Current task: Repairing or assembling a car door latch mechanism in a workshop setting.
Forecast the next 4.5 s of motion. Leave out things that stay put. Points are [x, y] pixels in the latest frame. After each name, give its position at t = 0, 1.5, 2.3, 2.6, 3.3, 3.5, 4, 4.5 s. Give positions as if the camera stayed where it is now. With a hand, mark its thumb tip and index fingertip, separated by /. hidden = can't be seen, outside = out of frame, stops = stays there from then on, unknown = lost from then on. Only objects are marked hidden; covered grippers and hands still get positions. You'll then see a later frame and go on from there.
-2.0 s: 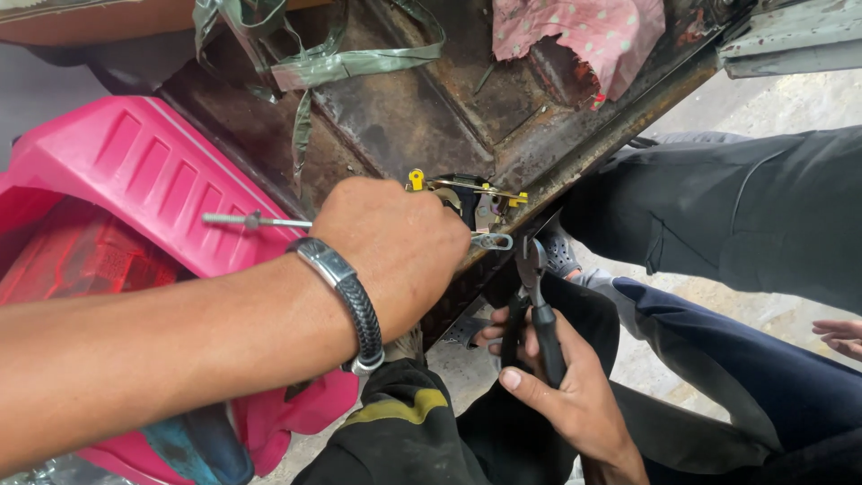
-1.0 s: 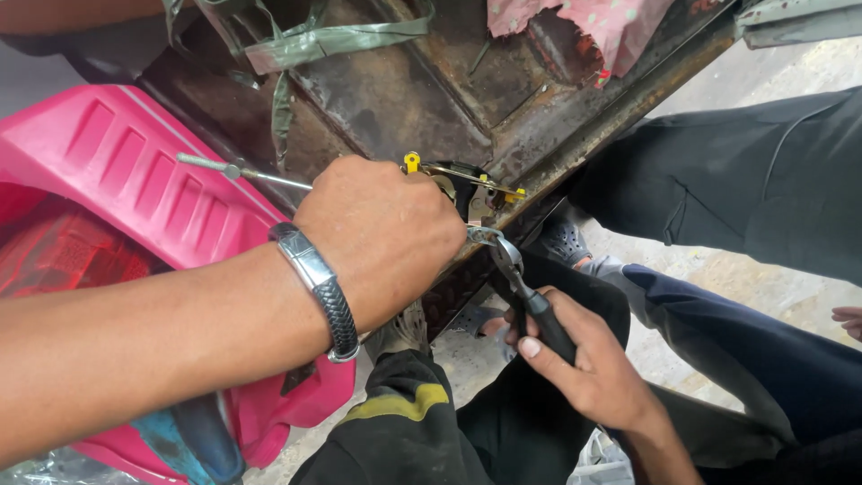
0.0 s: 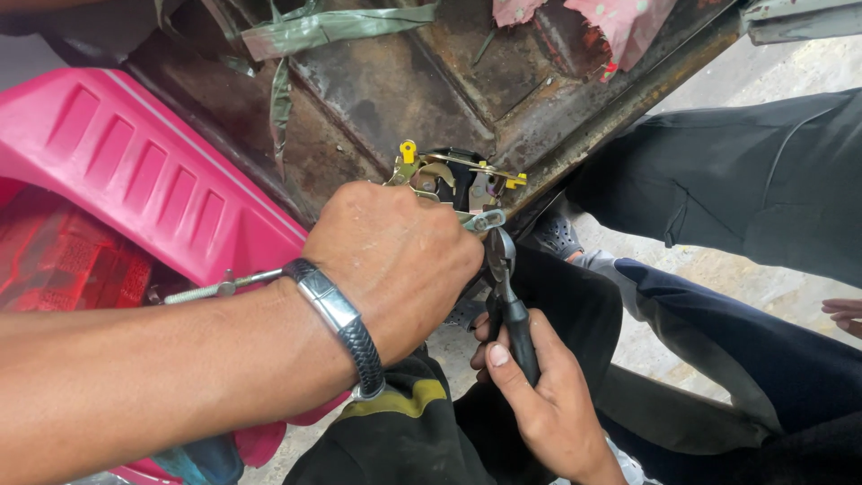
brass door latch with yellow clips and rod: [451, 179] [455, 181] [468, 171] [460, 173] [457, 172] [458, 174] [456, 172] [451, 184]
black-handled cutting pliers: [506, 299] [515, 296] [532, 289] [527, 294] [545, 298] [524, 291] [533, 288] [574, 311]
left hand: [428, 272]/[420, 277] [435, 268]/[427, 275] [443, 269]/[433, 271] [432, 265]/[417, 270] [435, 269]/[422, 272] [434, 268]/[424, 269] [439, 271]/[427, 271] [411, 268]/[406, 262]
right hand: [490, 344]/[483, 335] [530, 329]/[487, 315] [524, 317]/[533, 312] [558, 319]/[521, 329] [526, 359]/[534, 353] [538, 348]/[507, 333] [517, 341]/[517, 336] [558, 370]/[563, 356]

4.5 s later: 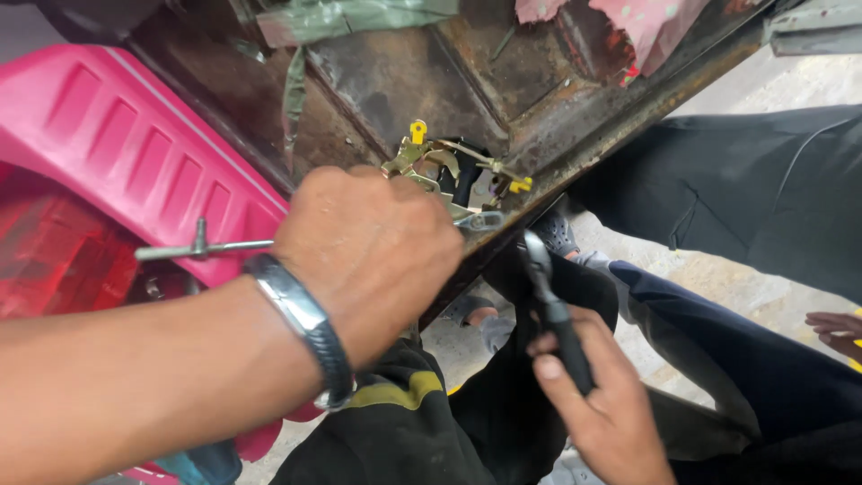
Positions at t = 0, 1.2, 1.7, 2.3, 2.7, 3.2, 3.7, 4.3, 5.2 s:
brass door latch with yellow clips and rod: [451, 175] hidden hidden [390, 315] [383, 313] outside hidden hidden hidden
black-handled cutting pliers: [551, 306] [477, 262] stops
pink polka-dot rag: [626, 22] hidden outside outside outside outside hidden hidden hidden

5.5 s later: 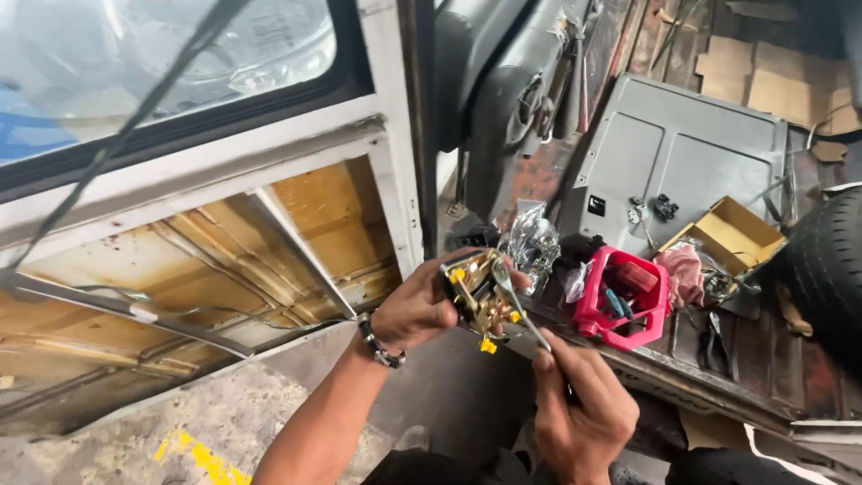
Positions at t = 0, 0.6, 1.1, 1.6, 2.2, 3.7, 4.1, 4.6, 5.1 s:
brass door latch with yellow clips and rod: [480, 294] [472, 365] [494, 377] [445, 350] [494, 358] [620, 376] [616, 390] [612, 395] [606, 401]
small clear plastic bag: [575, 283] [575, 283] [575, 283] [575, 283] [575, 283] [531, 294] [533, 303] stops
left hand: [449, 318]/[503, 258] [442, 409]/[493, 314] [486, 429]/[496, 330] [459, 384]/[427, 329] [382, 398]/[380, 376] [551, 346]/[539, 320] [512, 285]/[515, 288] [517, 300]/[525, 283] [497, 285]/[498, 286]
right hand: [537, 345]/[544, 328] [526, 401]/[538, 381] [545, 434]/[518, 332] [476, 346]/[459, 331] [517, 354]/[477, 355] [650, 414]/[619, 405] [646, 427]/[611, 419] [641, 431]/[604, 422] [631, 436]/[599, 424]

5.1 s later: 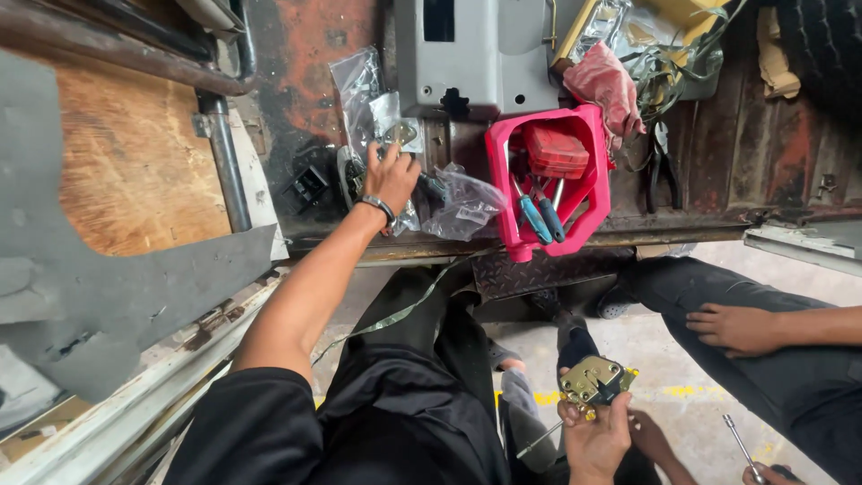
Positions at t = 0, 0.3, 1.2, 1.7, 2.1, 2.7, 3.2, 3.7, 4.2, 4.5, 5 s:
brass door latch with yellow clips and rod: [594, 384] [586, 376] [580, 357] [574, 333] [573, 396] [544, 460] [504, 462] [481, 464] [485, 475] [479, 473] [490, 446]
left hand: [408, 173]/[412, 170] [433, 126]/[434, 128] [440, 145]/[445, 142] [417, 168]/[416, 174] [510, 371]/[508, 364] [483, 422]/[479, 413] [442, 451]/[440, 442] [438, 453]/[440, 445] outside outside/[441, 481] outside/[452, 484]
right hand: [634, 394]/[593, 366] [623, 385]/[585, 359] [613, 369]/[571, 348] [558, 352]/[556, 323] [527, 408]/[547, 377] [496, 466]/[517, 442] [456, 469]/[481, 441] [441, 475]/[460, 451] outside/[457, 463] outside/[455, 473] [465, 471]/[467, 449]

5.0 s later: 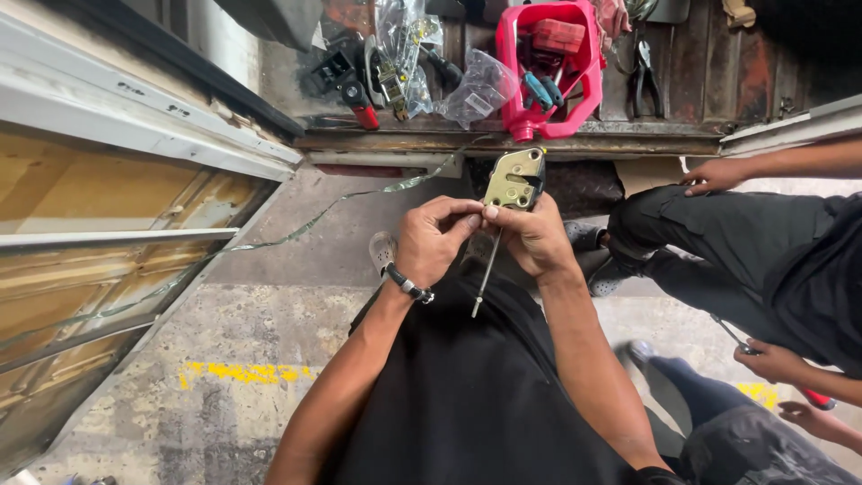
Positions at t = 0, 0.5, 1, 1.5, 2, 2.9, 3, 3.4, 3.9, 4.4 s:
brass door latch with yellow clips and rod: [515, 181] [532, 175] [531, 151] [532, 167] [532, 178] [535, 177] [537, 177] [542, 189] [546, 202] [519, 213]
left hand: [477, 216]/[482, 208] [490, 206]/[496, 190] [500, 186]/[495, 171] [496, 197]/[495, 200] [487, 201]/[491, 205] [487, 207]/[491, 197] [483, 208]/[488, 197] [487, 216]/[495, 207] [494, 233]/[500, 219] [484, 260]/[491, 248]
right hand: [491, 212]/[493, 198] [515, 197]/[509, 173] [516, 190]/[519, 168] [503, 196]/[515, 181] [502, 206]/[510, 190] [502, 204]/[508, 178] [501, 205]/[509, 187] [506, 220]/[513, 201] [512, 230]/[522, 200] [498, 255]/[496, 208]

